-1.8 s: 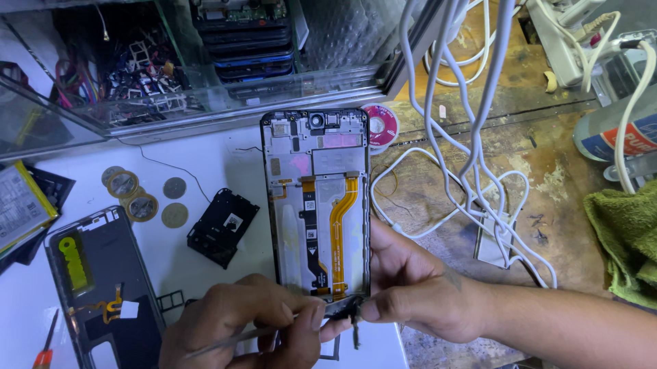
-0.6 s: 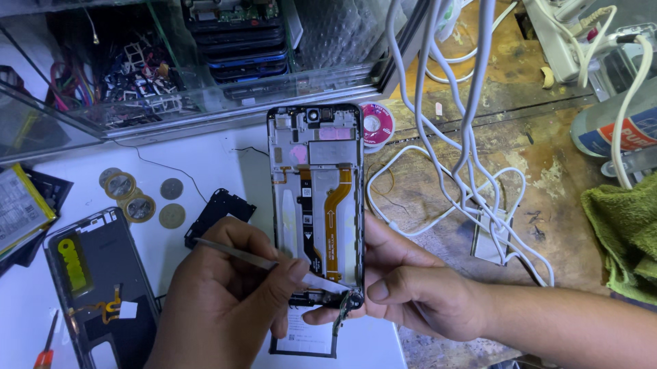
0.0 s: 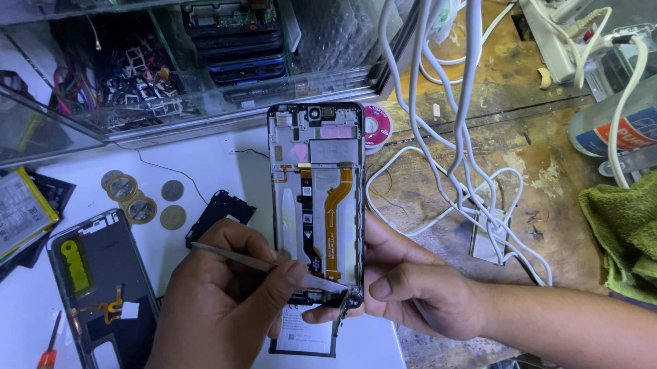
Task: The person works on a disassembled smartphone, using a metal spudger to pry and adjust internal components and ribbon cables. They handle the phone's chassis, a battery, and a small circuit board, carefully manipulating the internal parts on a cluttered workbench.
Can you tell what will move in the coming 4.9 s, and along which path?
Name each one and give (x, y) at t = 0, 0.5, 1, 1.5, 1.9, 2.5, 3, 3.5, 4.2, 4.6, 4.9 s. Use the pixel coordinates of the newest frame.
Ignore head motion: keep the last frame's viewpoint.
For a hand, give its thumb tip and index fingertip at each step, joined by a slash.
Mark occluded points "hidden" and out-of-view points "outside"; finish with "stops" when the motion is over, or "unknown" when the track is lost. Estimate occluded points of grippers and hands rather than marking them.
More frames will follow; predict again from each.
flat metal spudger: (267, 266) (271, 266) (273, 268) (271, 270) (269, 267) (271, 273) (273, 272) (273, 272) (272, 284) (271, 282) (273, 274)
small green circuit board: (342, 314) (346, 319) (348, 321) (350, 321) (344, 316) (350, 326) (343, 326) (346, 324) (347, 336) (345, 336) (344, 327)
left hand: (294, 267)/(266, 263) (293, 271)/(273, 263) (295, 271)/(271, 267) (293, 271)/(267, 266) (294, 264)/(269, 264) (292, 273)/(270, 265) (292, 272)/(270, 265) (293, 272)/(271, 267) (294, 289)/(271, 279) (296, 288)/(274, 281) (294, 275)/(274, 271)
right hand: (381, 294)/(319, 208) (382, 295)/(321, 206) (376, 286)/(320, 209) (372, 260)/(322, 204) (365, 264)/(317, 202) (371, 268)/(325, 207) (367, 274)/(323, 220) (368, 272)/(323, 216) (366, 286)/(321, 238) (366, 287)/(321, 239) (361, 274)/(316, 227)

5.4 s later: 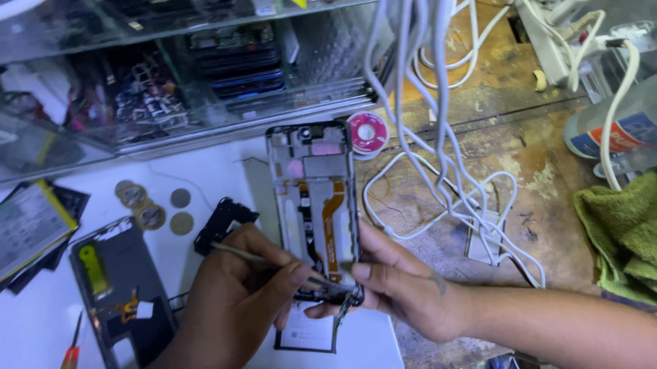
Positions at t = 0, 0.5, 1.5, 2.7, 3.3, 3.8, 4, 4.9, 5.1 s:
open smartphone chassis: (315, 212) (314, 224) (317, 226) (315, 227) (313, 230) (303, 286) (299, 291) (293, 319) (299, 341)
flat metal spudger: (273, 264) (286, 263) (295, 265) (295, 267) (287, 284) (290, 360) outside (392, 364) (396, 363)
small green circuit board: (343, 311) (345, 305) (347, 307) (352, 317) (353, 334) outside outside outside outside
left hand: (300, 268)/(283, 266) (303, 266)/(313, 266) (303, 258)/(301, 259) (307, 266)/(302, 270) (309, 294)/(305, 289) outside/(320, 364) outside outside/(368, 355) (380, 360)/(381, 343)
right hand: (356, 271)/(319, 221) (362, 301)/(321, 212) (355, 250)/(318, 222) (362, 253)/(319, 224) (367, 270)/(323, 245) (399, 350)/(346, 343) (402, 344)/(344, 342) (406, 328)/(356, 366) (408, 335)/(337, 366)

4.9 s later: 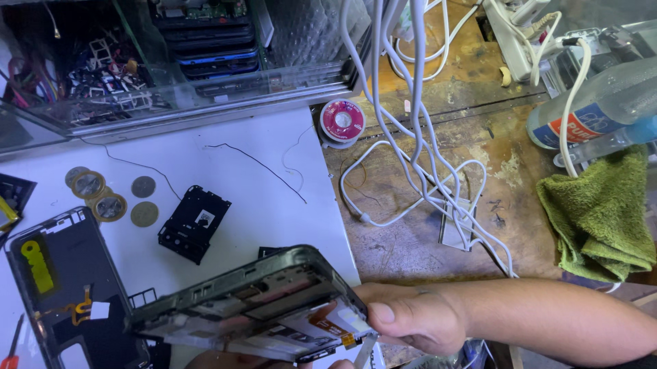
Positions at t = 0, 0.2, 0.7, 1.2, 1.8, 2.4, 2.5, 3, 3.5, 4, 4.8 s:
open smartphone chassis: (262, 311) (268, 334) (316, 350) (286, 246) (292, 228) (283, 228) (285, 228) (283, 228) (282, 230) stops
flat metal spudger: (364, 353) (367, 351) (360, 356) (235, 348) (301, 365) (288, 356) (283, 359) (289, 358) (294, 357) (291, 354) (292, 341)
small green circuit board: (374, 360) (374, 359) (376, 356) (352, 352) hidden hidden hidden hidden hidden (314, 323) (303, 319)
left hand: (339, 362)/(340, 345) (352, 349)/(352, 332) (360, 342)/(356, 321) (258, 343)/(274, 330) (326, 349)/(317, 310) (310, 334)/(306, 311) (310, 336)/(304, 314) (302, 336)/(298, 316) (304, 337)/(302, 313) (303, 336)/(294, 320) (311, 327)/(300, 309)
right hand: (380, 313)/(328, 357) (383, 318)/(308, 358) (392, 322)/(293, 345) (347, 267)/(291, 324) (336, 249)/(276, 228) (332, 260)/(270, 227) (331, 259)/(271, 228) (326, 259)/(270, 230) (325, 257)/(269, 233) (323, 251)/(265, 235) (333, 271)/(283, 238)

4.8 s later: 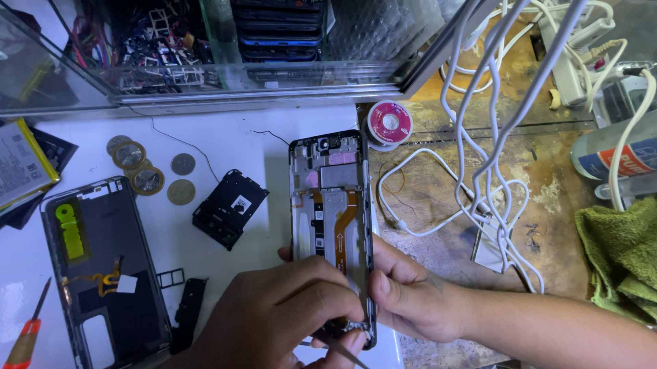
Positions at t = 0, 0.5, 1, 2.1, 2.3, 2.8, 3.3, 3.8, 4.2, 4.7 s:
flat metal spudger: (337, 346) (321, 327) (325, 307) hidden hidden hidden hidden hidden hidden hidden
small green circuit board: (349, 326) (319, 308) (344, 329) (378, 329) (373, 326) (361, 325) (367, 327) (367, 324) (355, 310) (250, 191)
left hand: (355, 335)/(348, 315) (357, 327)/(338, 297) (347, 316)/(346, 289) (349, 360)/(368, 334) (344, 346)/(368, 348) (327, 353)/(335, 354) (349, 352)/(345, 338) (360, 339)/(348, 329) (321, 336)/(349, 327) (255, 210)/(241, 182)
right hand: (384, 281)/(324, 237) (376, 265)/(327, 235) (377, 264)/(327, 230) (398, 258)/(315, 224) (398, 261)/(317, 222) (389, 262)/(329, 228) (398, 267)/(320, 220) (400, 264)/(320, 224) (403, 253)/(314, 238) (396, 242)/(319, 262)

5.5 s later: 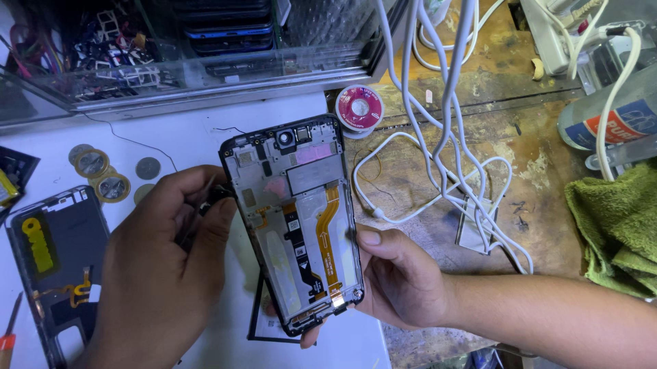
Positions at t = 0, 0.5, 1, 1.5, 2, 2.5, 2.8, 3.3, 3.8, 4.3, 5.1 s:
open smartphone chassis: (296, 223) (292, 223) (293, 222) (293, 220) (273, 221) (277, 217) stops
flat metal spudger: (191, 228) (164, 203) (159, 201) (173, 257) (386, 367) (335, 361) (331, 361) (326, 366) (322, 362) (315, 361) outside
small green circuit board: (214, 195) (196, 184) (191, 182) (220, 208) hidden hidden hidden (338, 295) (324, 298) (334, 300) (315, 308)
left hand: (225, 206)/(213, 181) (207, 197)/(195, 169) (204, 197)/(190, 167) (222, 211)/(223, 185) (304, 359)/(330, 315) (302, 342)/(327, 306) (302, 344)/(328, 307) (310, 334)/(330, 305) (304, 341)/(332, 309) (325, 337)/(326, 315) (316, 345)/(317, 327)
right hand: (365, 232)/(289, 249) (366, 238)/(295, 246) (361, 251)/(293, 240) (356, 236)/(281, 236) (336, 231)/(293, 240) (371, 289)/(289, 226) (368, 302)/(288, 227) (356, 306)/(288, 229) (353, 302)/(284, 229) (347, 299)/(284, 235) (350, 309)/(284, 235)

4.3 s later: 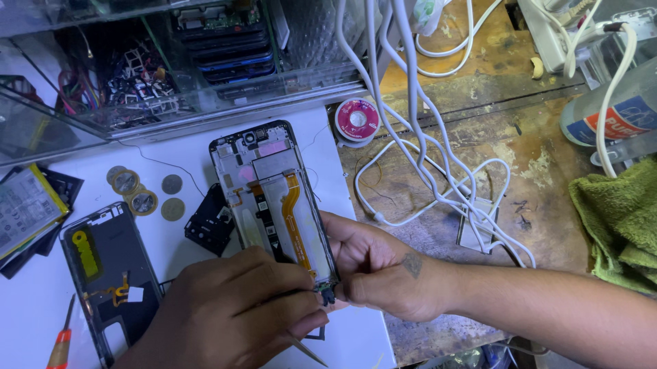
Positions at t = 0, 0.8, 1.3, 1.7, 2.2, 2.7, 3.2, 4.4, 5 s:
open smartphone chassis: (273, 214) (272, 216) (270, 215) (270, 214) (269, 213) (267, 213) (268, 210) (285, 194) (285, 193)
flat metal spudger: (305, 350) (287, 358) (290, 360) (292, 362) (283, 366) (287, 364) (294, 362) (285, 361) (270, 310)
small green circuit board: (323, 294) (305, 302) (305, 305) (315, 305) (309, 306) (310, 301) (307, 300) (308, 294) (301, 281)
left hand: (316, 329)/(314, 308) (308, 336)/(305, 318) (298, 350)/(303, 322) (293, 348)/(304, 326) (286, 359)/(296, 325) (296, 350)/(290, 324) (293, 347)/(291, 326) (296, 321)/(275, 316) (294, 308)/(277, 285)
right hand: (341, 294)/(281, 236) (342, 303)/(281, 236) (343, 306)/(279, 238) (339, 299)/(281, 233) (334, 303)/(279, 236) (332, 300)/(281, 232) (332, 301)/(283, 221) (333, 288)/(298, 198) (332, 277)/(300, 197)

